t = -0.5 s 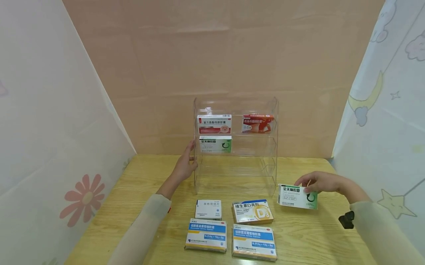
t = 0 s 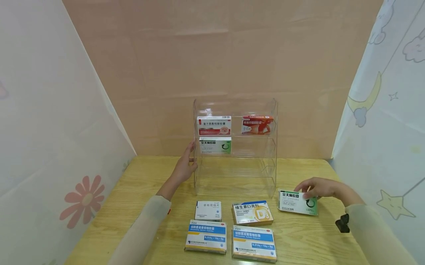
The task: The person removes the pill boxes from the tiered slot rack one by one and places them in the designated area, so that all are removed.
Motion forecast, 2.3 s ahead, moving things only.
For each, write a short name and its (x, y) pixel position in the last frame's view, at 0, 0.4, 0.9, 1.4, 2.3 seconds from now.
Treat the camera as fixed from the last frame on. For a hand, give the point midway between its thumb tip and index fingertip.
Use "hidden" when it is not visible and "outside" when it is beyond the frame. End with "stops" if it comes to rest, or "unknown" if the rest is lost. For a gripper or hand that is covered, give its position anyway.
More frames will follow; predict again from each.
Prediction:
right hand: (305, 197) (304, 196) (304, 186) (299, 168) (263, 153)

